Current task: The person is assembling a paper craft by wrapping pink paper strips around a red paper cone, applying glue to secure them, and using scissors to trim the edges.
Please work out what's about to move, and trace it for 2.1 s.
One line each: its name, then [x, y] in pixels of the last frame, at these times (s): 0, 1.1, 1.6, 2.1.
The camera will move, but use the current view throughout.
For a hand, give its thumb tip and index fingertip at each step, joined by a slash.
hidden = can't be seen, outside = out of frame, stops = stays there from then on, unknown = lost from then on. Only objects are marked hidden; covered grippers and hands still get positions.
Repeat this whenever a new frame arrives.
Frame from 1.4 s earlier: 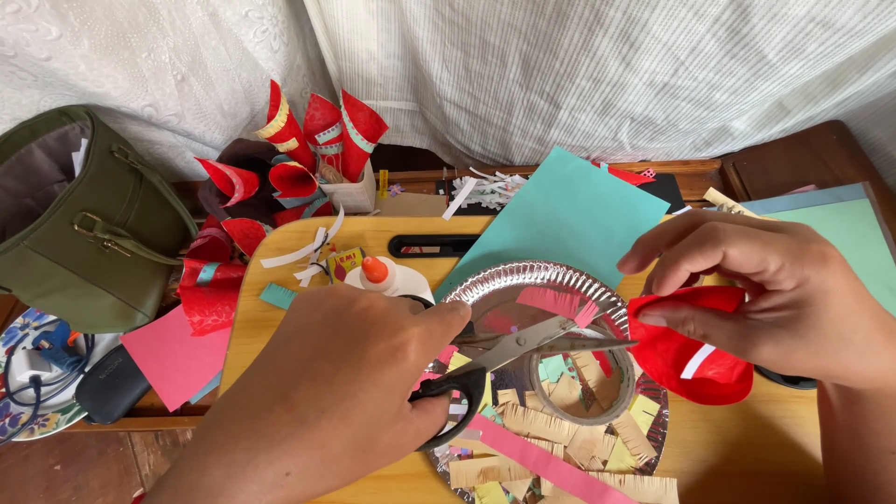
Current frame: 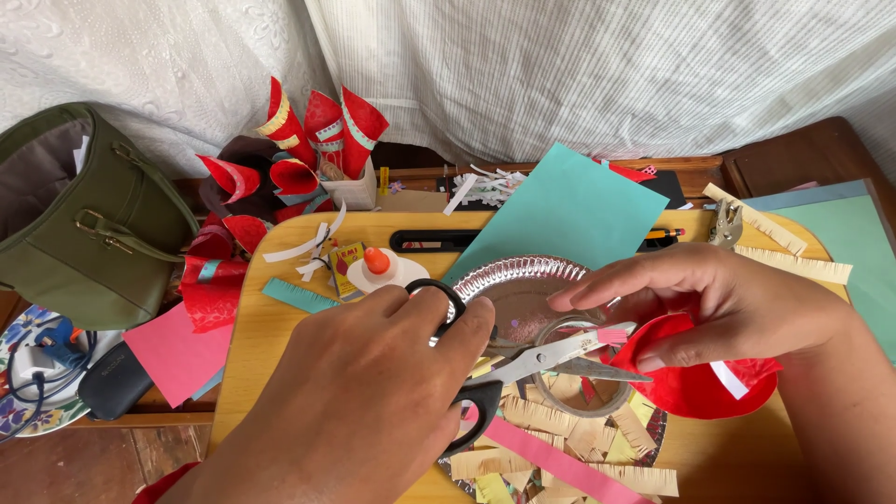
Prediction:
black-handled scissors: [511, 371] [573, 350] [532, 364] [532, 364]
red paper cone: [696, 375] [673, 336] [651, 333] [650, 369]
short fringed pink paper strip: [599, 333] [550, 301] [590, 317] [589, 307]
left hand: [472, 409]/[478, 310] [547, 369]/[531, 364] [584, 311]/[587, 318] [561, 284]/[575, 292]
right hand: [639, 360]/[575, 304] [643, 308]/[598, 232] [614, 402]/[568, 253] [614, 318]/[573, 240]

